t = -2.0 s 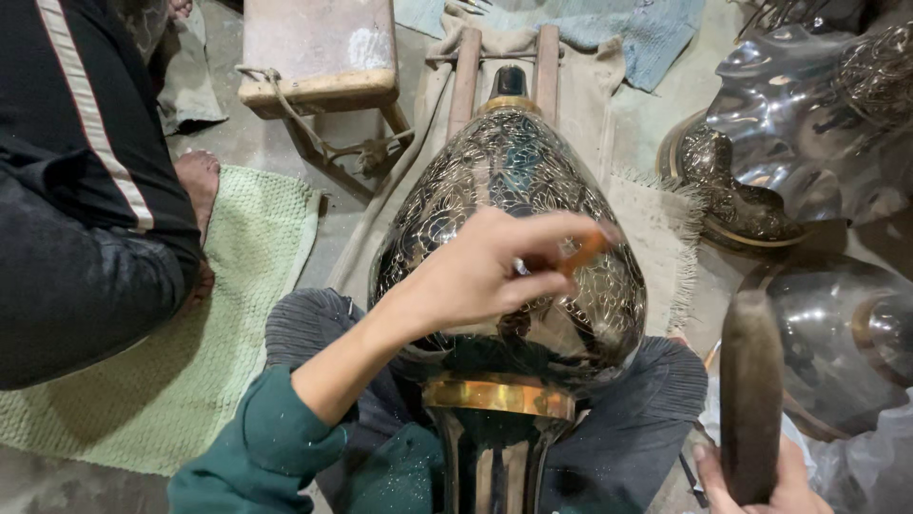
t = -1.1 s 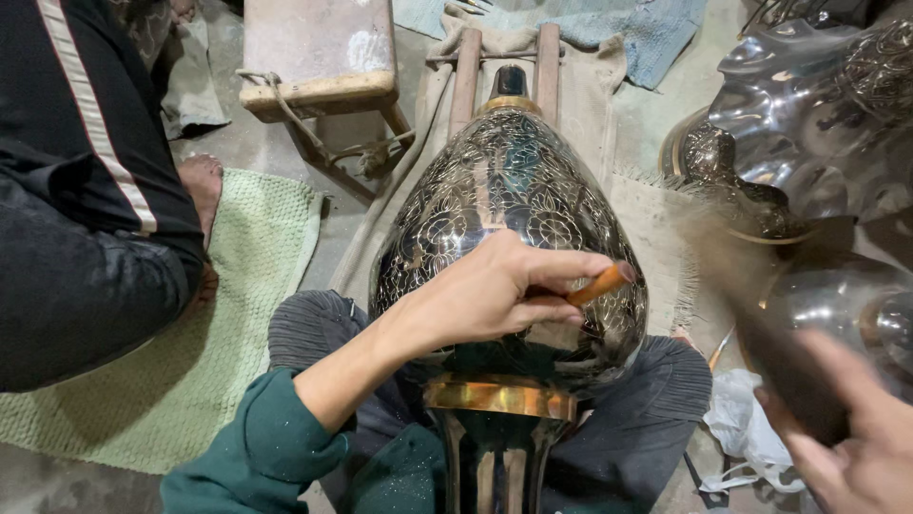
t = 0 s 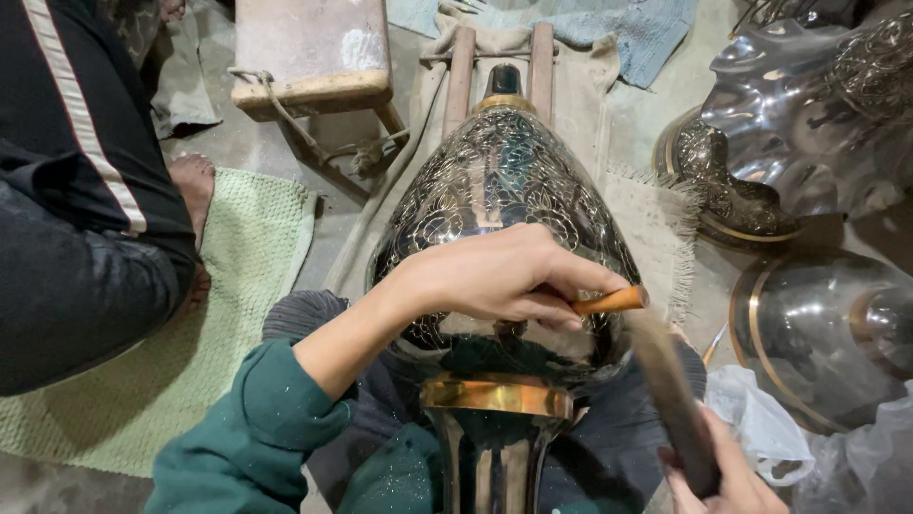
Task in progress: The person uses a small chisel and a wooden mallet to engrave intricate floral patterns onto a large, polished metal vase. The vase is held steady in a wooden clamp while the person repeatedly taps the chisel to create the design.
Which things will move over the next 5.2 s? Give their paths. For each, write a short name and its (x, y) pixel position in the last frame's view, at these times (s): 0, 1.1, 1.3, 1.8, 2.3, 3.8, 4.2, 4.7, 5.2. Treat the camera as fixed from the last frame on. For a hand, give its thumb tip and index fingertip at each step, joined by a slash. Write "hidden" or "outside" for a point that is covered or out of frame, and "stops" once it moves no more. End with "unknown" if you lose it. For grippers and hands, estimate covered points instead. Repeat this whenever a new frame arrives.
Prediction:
small orange-handled chisel: (602, 303) (553, 267) (532, 266) (490, 273) (515, 265) (599, 288) (593, 292) (602, 346) (604, 365)
flat wooden mallet stick: (673, 400) (766, 253) (712, 226) (666, 258) (724, 107) (778, 352) (706, 388) (782, 463) (685, 435)
left hand: (583, 331)/(638, 291) (548, 293)/(562, 234) (536, 295)/(529, 239) (520, 286)/(490, 247) (535, 288)/(517, 233) (583, 321)/(623, 272) (573, 327)/(617, 275) (567, 363)/(640, 352) (564, 368)/(637, 369)
right hand: (675, 452)/(708, 415) (805, 351)/(811, 250) (795, 304)/(776, 201) (792, 291)/(726, 212) (804, 290)/(765, 175) (764, 415)/(801, 357) (699, 451)/(740, 397) (682, 442)/(723, 434) (678, 460)/(718, 446)

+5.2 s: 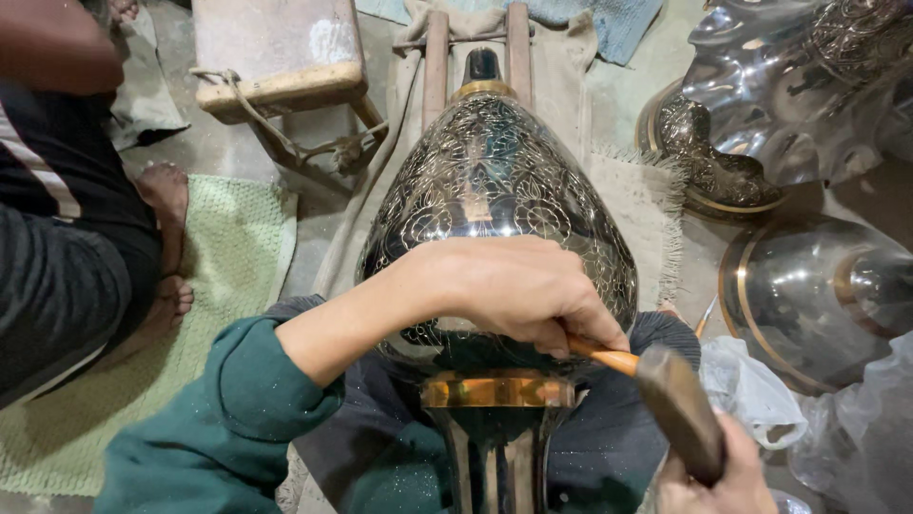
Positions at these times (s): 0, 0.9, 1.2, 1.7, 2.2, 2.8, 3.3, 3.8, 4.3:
small orange-handled chisel: (602, 356) (590, 328) (590, 320) (586, 330) (560, 265) (561, 268) (512, 292) (486, 310) (472, 323)
flat wooden mallet stick: (682, 414) (696, 369) (714, 368) (761, 413) (671, 352) (770, 262) (686, 217) (615, 255) (645, 259)
left hand: (562, 362)/(635, 358) (564, 348)/(620, 316) (564, 347)/(613, 307) (557, 351)/(604, 321) (549, 301)/(568, 235) (551, 302)/(574, 238) (529, 298)/(512, 256) (510, 306)/(488, 301) (505, 312)/(482, 314)
right hand: (677, 440)/(715, 423) (701, 413)/(733, 376) (714, 418)/(753, 370) (714, 417)/(767, 373) (675, 415)/(709, 348) (792, 340)/(808, 252) (820, 290)/(777, 194) (787, 270)/(694, 209) (780, 272)/(689, 203)

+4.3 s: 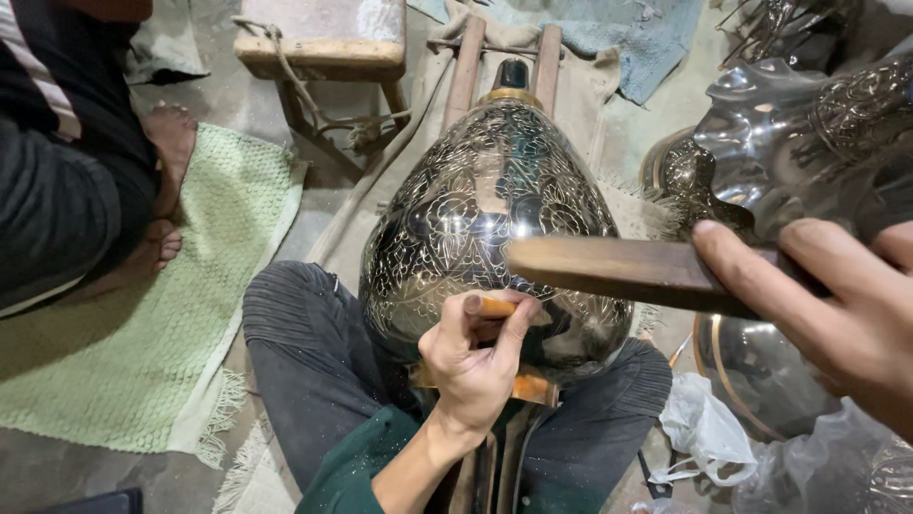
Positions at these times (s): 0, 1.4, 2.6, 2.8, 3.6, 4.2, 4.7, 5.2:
small orange-handled chisel: (495, 308) (596, 274) (600, 258) (601, 259) (522, 278) (508, 294) (567, 282) (564, 290)
flat wooden mallet stick: (659, 274) (801, 291) (729, 292) (734, 291) (688, 307) (627, 278) (726, 269) (688, 302)
left hand: (528, 303)/(506, 301) (587, 308)/(601, 280) (591, 292)/(630, 237) (586, 294)/(621, 238) (548, 287)/(532, 257) (535, 296)/(520, 281) (565, 305)/(579, 255) (569, 311)/(572, 264)
right hand: (780, 301)/(709, 228) (805, 372)/(841, 293) (776, 365)/(804, 290) (773, 358)/(795, 270) (736, 371)/(743, 297) (792, 321)/(740, 235) (797, 364)/(783, 270) (785, 374)/(776, 281)

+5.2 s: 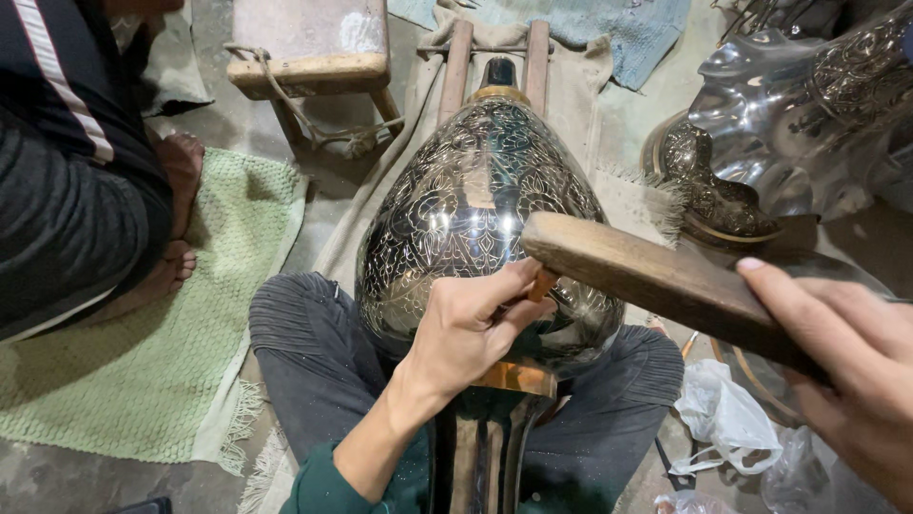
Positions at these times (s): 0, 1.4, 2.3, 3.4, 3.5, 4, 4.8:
small orange-handled chisel: (542, 284) (537, 314) (510, 238) (597, 243) (603, 244) (628, 295) (630, 299)
flat wooden mallet stick: (673, 290) (668, 332) (677, 341) (711, 277) (761, 268) (689, 399) (738, 427)
left hand: (550, 305)/(548, 258) (543, 324)/(548, 305) (531, 269)/(523, 222) (589, 272)/(609, 215) (592, 278)/(615, 221) (597, 318)/(658, 288) (601, 324)/(658, 299)
right hand: (777, 359)/(758, 264) (754, 384)/(774, 316) (717, 408)/(726, 338) (760, 341)/(776, 272) (752, 355)/(776, 291) (683, 425)/(727, 403) (654, 446)/(691, 436)

